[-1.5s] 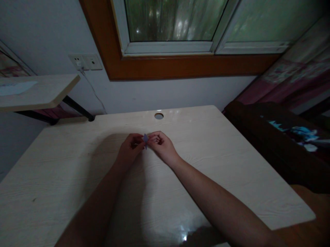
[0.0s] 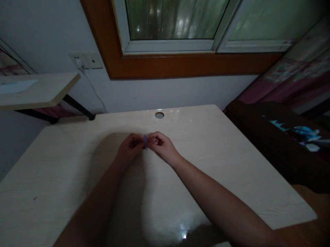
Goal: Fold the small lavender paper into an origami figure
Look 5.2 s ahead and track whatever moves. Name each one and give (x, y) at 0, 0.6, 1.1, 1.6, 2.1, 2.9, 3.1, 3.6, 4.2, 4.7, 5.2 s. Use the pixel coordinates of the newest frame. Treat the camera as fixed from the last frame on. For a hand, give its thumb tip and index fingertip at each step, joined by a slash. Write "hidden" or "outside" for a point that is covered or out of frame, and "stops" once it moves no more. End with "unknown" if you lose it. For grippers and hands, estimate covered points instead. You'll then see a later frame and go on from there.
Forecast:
left hand: (145, 144)/(142, 141) (146, 144)/(142, 143) (145, 144)/(144, 144) (146, 143)/(143, 143) (146, 142)/(141, 139) (145, 141)/(139, 138) (147, 143)/(143, 140) (146, 142)/(145, 142) (148, 146)/(148, 146) (149, 147)/(149, 149) (147, 144)/(146, 147)

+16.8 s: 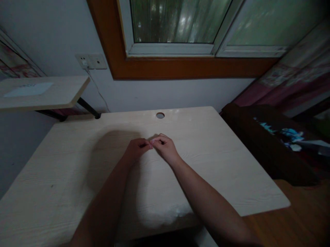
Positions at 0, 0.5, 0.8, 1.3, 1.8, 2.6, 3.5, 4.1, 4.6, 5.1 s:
left hand: (152, 146)/(151, 149) (152, 144)/(151, 146) (151, 145)/(151, 147) (151, 143)/(150, 145) (151, 143)/(150, 146) (149, 141)/(150, 144) (148, 140)/(148, 142) (149, 140)/(149, 142) (150, 140)/(149, 142) (151, 143)/(151, 144)

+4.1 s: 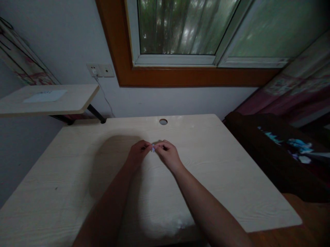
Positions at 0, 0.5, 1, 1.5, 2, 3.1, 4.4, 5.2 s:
right hand: (155, 147)/(154, 148) (156, 146)/(155, 147) (157, 145)/(156, 147) (157, 144)/(156, 146) (157, 144)/(155, 145) (156, 145)/(154, 144) (158, 144)/(158, 142) (157, 144)/(156, 145)

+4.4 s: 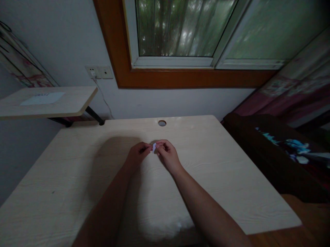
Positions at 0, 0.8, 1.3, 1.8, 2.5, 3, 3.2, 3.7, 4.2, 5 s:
right hand: (157, 145)/(156, 143) (156, 146)/(155, 146) (156, 146)/(154, 146) (155, 148)/(153, 145) (156, 146)/(156, 146) (155, 146)/(155, 146) (155, 146)/(155, 146) (154, 148)/(154, 147) stops

